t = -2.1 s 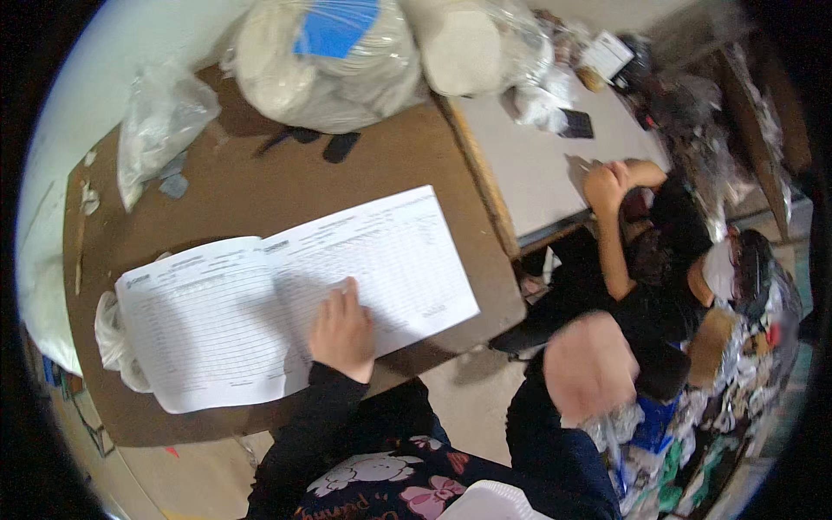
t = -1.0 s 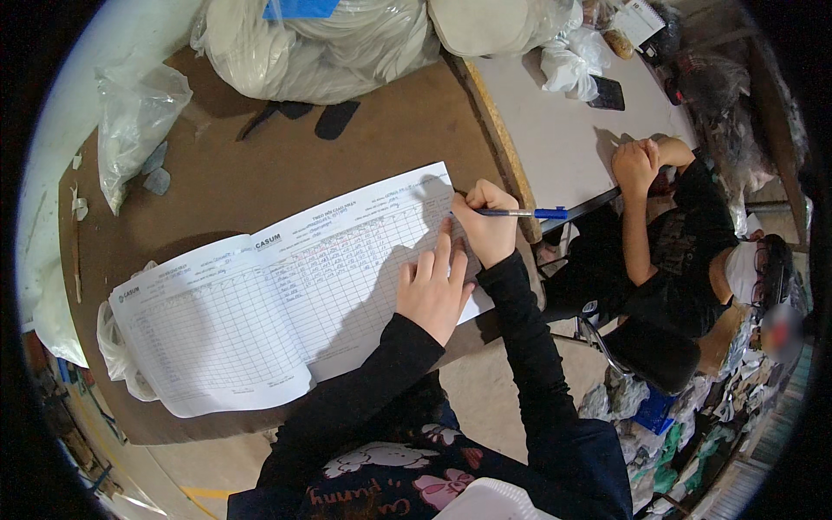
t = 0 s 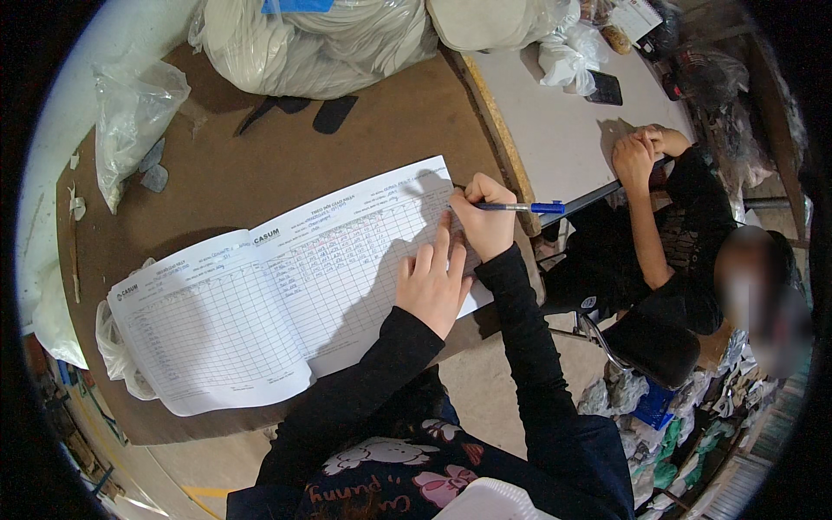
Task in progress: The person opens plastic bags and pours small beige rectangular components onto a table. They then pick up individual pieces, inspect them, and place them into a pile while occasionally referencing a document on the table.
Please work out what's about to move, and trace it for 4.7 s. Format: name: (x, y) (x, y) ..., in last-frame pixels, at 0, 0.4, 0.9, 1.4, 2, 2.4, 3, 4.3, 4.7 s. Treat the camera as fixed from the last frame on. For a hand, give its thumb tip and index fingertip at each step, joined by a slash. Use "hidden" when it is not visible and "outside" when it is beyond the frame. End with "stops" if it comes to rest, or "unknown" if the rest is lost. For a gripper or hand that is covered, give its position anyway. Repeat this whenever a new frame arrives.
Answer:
open white logbook: (286, 292) (286, 292) (286, 292) (286, 292) (284, 288) (301, 255) (425, 302) (498, 186) (455, 171)
blue ballpoint pen: (515, 207) (515, 207) (519, 205) (546, 230) (455, 236) (450, 252) (541, 317) (562, 124) (521, 159)
left hand: (464, 278)/(455, 240) (462, 278)/(453, 242) (463, 279)/(454, 238) (433, 349)/(444, 328) (278, 353)/(293, 350) (227, 310)/(232, 304) (318, 337)/(333, 341) (356, 301)/(343, 266) (210, 357)/(189, 337)
right hand: (457, 195)/(478, 206) (457, 193)/(479, 206) (462, 189)/(483, 206) (524, 206)/(509, 205) (449, 265)/(460, 259) (435, 289)/(446, 268) (513, 331)/(526, 303) (563, 159)/(569, 131) (512, 166)/(511, 144)

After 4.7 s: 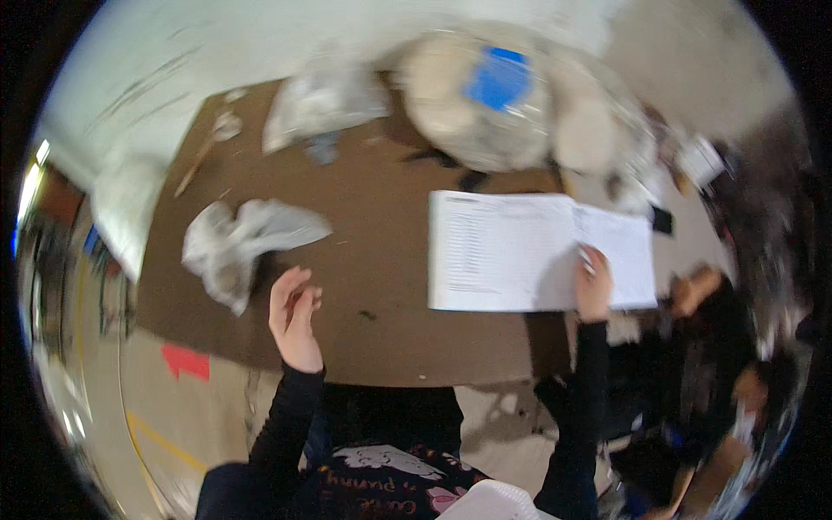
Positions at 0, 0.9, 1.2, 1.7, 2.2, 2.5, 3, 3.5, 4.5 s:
thin translucent plastic bag: (241, 260) (301, 266) (320, 263) (338, 257) (335, 267) (333, 256) (361, 252) (339, 240) (303, 224)
left hand: (307, 293)/(298, 270) (273, 287)/(252, 270) (298, 281)/(290, 269) (316, 252)/(315, 257) (312, 256)/(311, 258) (305, 204)/(299, 201) (333, 238)/(314, 198) (345, 209)/(341, 202) (309, 201)/(308, 193)
right hand: (579, 265)/(582, 249) (393, 318)/(379, 303) (383, 314)/(370, 301) (411, 332)/(402, 320) (387, 289)/(385, 286) (400, 216)/(401, 211) (418, 220)/(414, 215) (396, 231)/(392, 211) (373, 93)/(400, 68)

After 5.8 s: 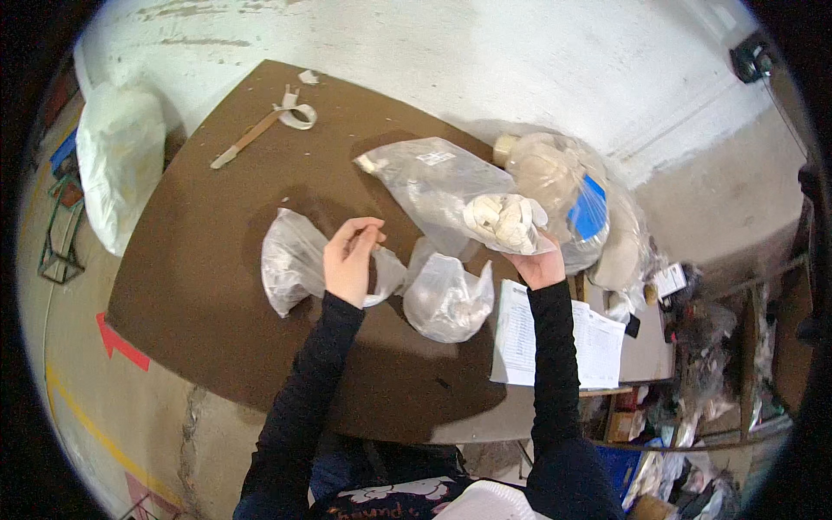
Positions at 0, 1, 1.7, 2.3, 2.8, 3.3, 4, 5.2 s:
small knotted bag of white pieces: (501, 221) (411, 232) (375, 218) (379, 260) (399, 252) (364, 248) stops
thin white bag with a few pieces: hidden (455, 241) (445, 208) (419, 252) (534, 242) (590, 236) (502, 260) (446, 263)
left hand: (371, 229)/(379, 226) (404, 251)/(379, 193) (389, 242)/(355, 196) (384, 245)/(376, 227) (372, 245)/(371, 230) (335, 221)/(334, 209) (446, 301)/(450, 270) (438, 286)/(436, 253)
right hand: (535, 221)/(515, 207) (482, 248)/(470, 228) (479, 220)/(473, 200) (438, 275)/(424, 258) (573, 247)/(573, 228) (638, 229)/(629, 214) (599, 205)/(576, 184) (463, 282)/(463, 256)

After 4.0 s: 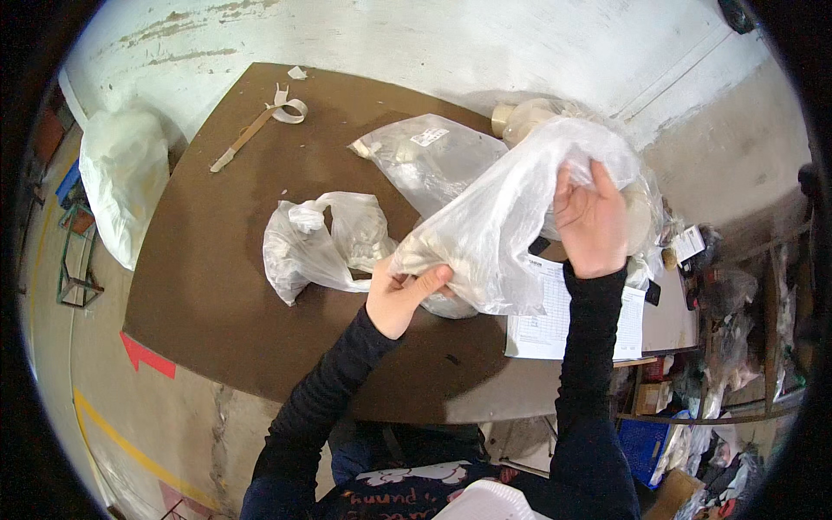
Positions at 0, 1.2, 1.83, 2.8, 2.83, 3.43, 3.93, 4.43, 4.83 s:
thin translucent plastic bag: (449, 305) (449, 305) (449, 305) (449, 305) (449, 305) (449, 305) (520, 315) (494, 326) (498, 329)
clear bag with small white label: (426, 156) (426, 156) (426, 156) (422, 156) (422, 154) (429, 161) (434, 177) stops
small knotted bag of white pieces: (358, 230) (358, 230) (358, 230) (515, 174) (506, 167) hidden hidden hidden hidden
thin white bag with a few pieces: (501, 227) (445, 237) hidden (543, 170) (534, 161) hidden hidden hidden hidden
left hand: (444, 274)/(448, 242) (437, 260)/(433, 227) (402, 259)/(405, 258) (447, 211)/(458, 164) (445, 208)/(454, 159) (409, 163)/(428, 139) (472, 293)/(479, 265) (434, 265)/(445, 252) (448, 285)/(439, 241)
right hand: (599, 164)/(572, 143) (463, 254)/(462, 228) (394, 269)/(376, 236) (528, 178)/(520, 169) (504, 178)/(495, 170) (447, 244)/(441, 206) (531, 259)/(528, 249) (525, 279)/(517, 258) (551, 239)/(537, 216)

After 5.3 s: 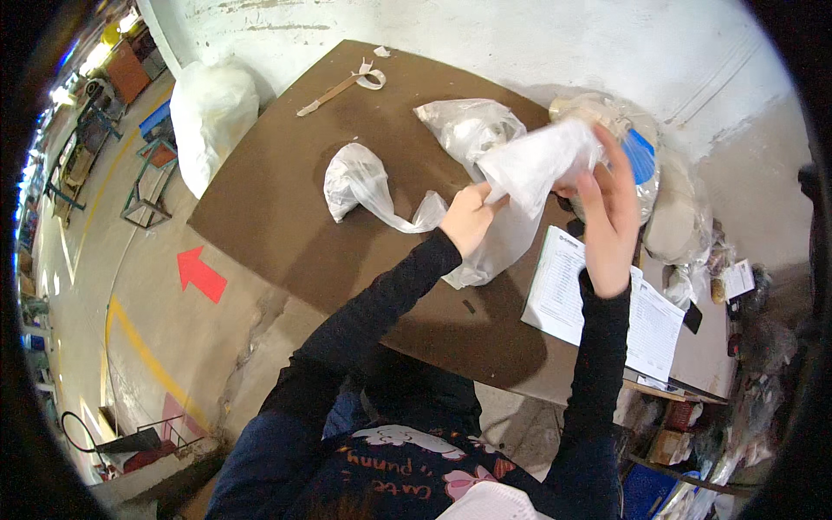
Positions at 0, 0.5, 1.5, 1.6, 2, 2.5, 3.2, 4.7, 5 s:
thin translucent plastic bag: (514, 201) (415, 156) (361, 349) (362, 374) (380, 367) (392, 364) stops
large full clear bag with paper label: hidden hidden (732, 367) (732, 367) (732, 367) (588, 290) (641, 332) (361, 64) (361, 64)
left hand: (498, 199)/(508, 194) (426, 141)/(433, 142) (279, 248)/(276, 236) (294, 231)/(284, 216) (406, 237)/(407, 225) (367, 230)/(365, 222) (389, 254)/(386, 243) (377, 247)/(377, 237) (313, 190)/(314, 183)
right hand: (576, 178)/(586, 134) (475, 305)/(501, 260) (439, 400)/(424, 393) (434, 419)/(423, 411) (423, 417)/(417, 385) (617, 314)/(659, 305) (713, 354)/(730, 349) (408, 141)/(401, 124) (376, 121)/(353, 87)

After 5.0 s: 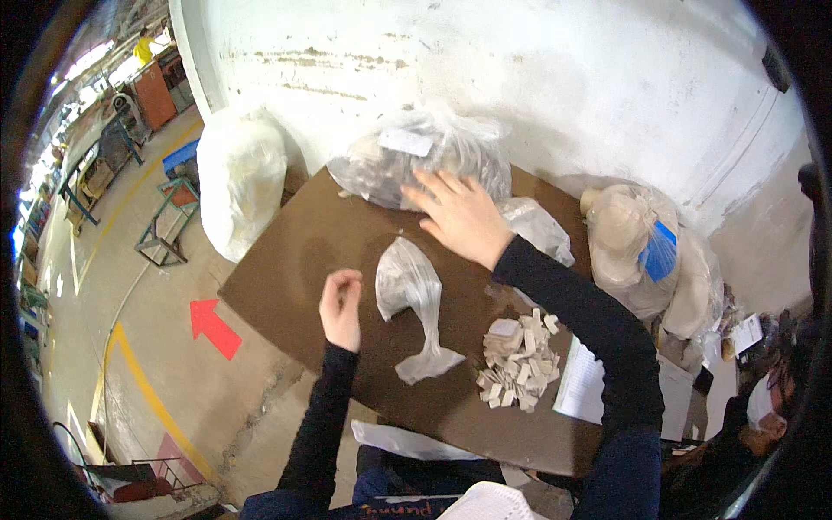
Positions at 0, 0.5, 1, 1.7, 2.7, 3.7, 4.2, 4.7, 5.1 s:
small twisted bag of beige pieces: (408, 286) (408, 286) (408, 286) (407, 287) (448, 368) (385, 330) (382, 333) (380, 324) (380, 324)
large full clear bag with paper label: (419, 159) (420, 156) (435, 139) (428, 163) stops
long brown tool with white tape: hidden (353, 194) (341, 211) (293, 265) stops
left hand: (357, 283)/(358, 276) (351, 193)/(335, 175) (321, 239)/(301, 242) (420, 376)/(424, 360) (473, 463)/(476, 447) (372, 332)/(375, 298) (369, 323)/(363, 294) (493, 375)/(495, 344) (449, 310)/(456, 301)
right hand: (429, 223)/(409, 185) (444, 120)/(453, 122) (483, 120)/(493, 129) (491, 373)/(486, 356) unknown

